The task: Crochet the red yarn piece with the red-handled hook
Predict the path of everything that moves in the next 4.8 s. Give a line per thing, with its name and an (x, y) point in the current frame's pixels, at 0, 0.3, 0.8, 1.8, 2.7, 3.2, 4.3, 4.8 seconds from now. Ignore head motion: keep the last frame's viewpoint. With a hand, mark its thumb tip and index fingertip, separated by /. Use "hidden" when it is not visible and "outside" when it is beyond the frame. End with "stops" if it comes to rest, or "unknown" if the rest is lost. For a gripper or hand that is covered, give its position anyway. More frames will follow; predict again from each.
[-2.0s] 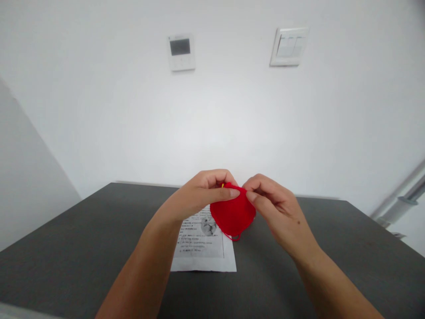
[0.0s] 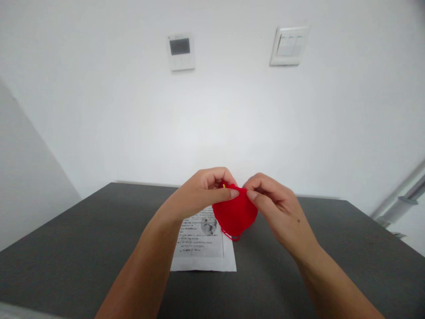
left hand: (241, 192)/(234, 195) (241, 193)/(234, 194) (242, 195)/(233, 195) (237, 186)/(234, 186) (239, 189)/(241, 185) (235, 189)/(232, 187) stops

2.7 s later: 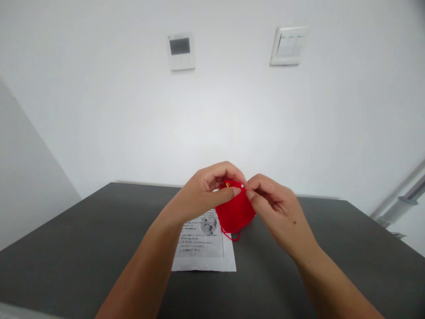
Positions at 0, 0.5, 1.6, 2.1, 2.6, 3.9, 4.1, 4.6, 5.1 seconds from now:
red crocheted piece: (235, 208) (239, 212) stops
left hand: (240, 190)/(242, 186) (236, 190)/(232, 188) (237, 190)/(232, 187) (238, 191)/(231, 189) (239, 189)/(233, 187) (238, 191)/(233, 191) (241, 193)/(235, 193) (240, 193)/(233, 193) (242, 189)/(240, 193)

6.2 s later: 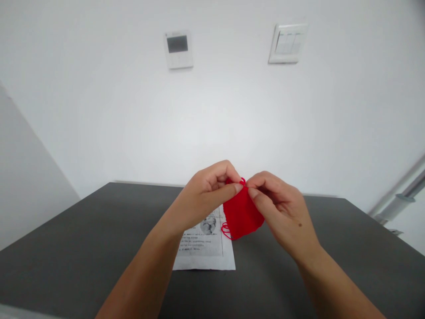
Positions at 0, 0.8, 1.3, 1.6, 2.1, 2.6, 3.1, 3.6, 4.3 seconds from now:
left hand: (242, 185)/(238, 190) (242, 183)/(240, 192) (240, 192)/(241, 190) (246, 196)/(242, 191) (242, 185)/(242, 197) stops

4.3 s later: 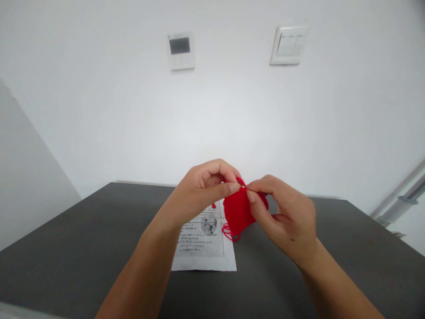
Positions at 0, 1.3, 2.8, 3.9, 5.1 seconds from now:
left hand: (243, 185)/(234, 188) (244, 185)/(237, 186) (237, 184)/(231, 185) (245, 185)/(239, 186) (240, 176)/(233, 182)
right hand: (252, 194)/(245, 198) (251, 196)/(243, 194) (250, 194)/(245, 191) (246, 194)/(243, 191) (258, 189)/(246, 177)

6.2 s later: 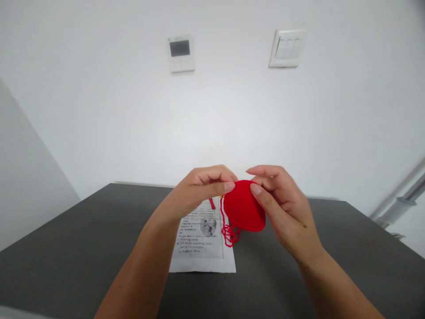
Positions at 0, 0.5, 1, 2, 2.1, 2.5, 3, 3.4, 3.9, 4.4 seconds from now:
red crocheted piece: (244, 206) (243, 208) (247, 197) (243, 197) (242, 197) (239, 197) (238, 206) (257, 195) (240, 193) (236, 189)
left hand: (236, 186)/(233, 194) (236, 177)/(234, 193) (237, 186)/(234, 187) (232, 176)/(228, 181) (233, 177)/(228, 181) (233, 176)/(230, 181) (212, 160)/(213, 167) (212, 157)/(214, 165) (215, 157)/(215, 165) (234, 164)/(235, 174)
right hand: (254, 186)/(247, 175) (253, 187)/(244, 175) (260, 182)/(253, 170) (266, 176)/(248, 169) (258, 180)/(245, 170) (250, 184)/(241, 176) (247, 195)/(244, 179) (265, 184)/(265, 171) (251, 181)/(247, 167) (244, 181)/(241, 168)

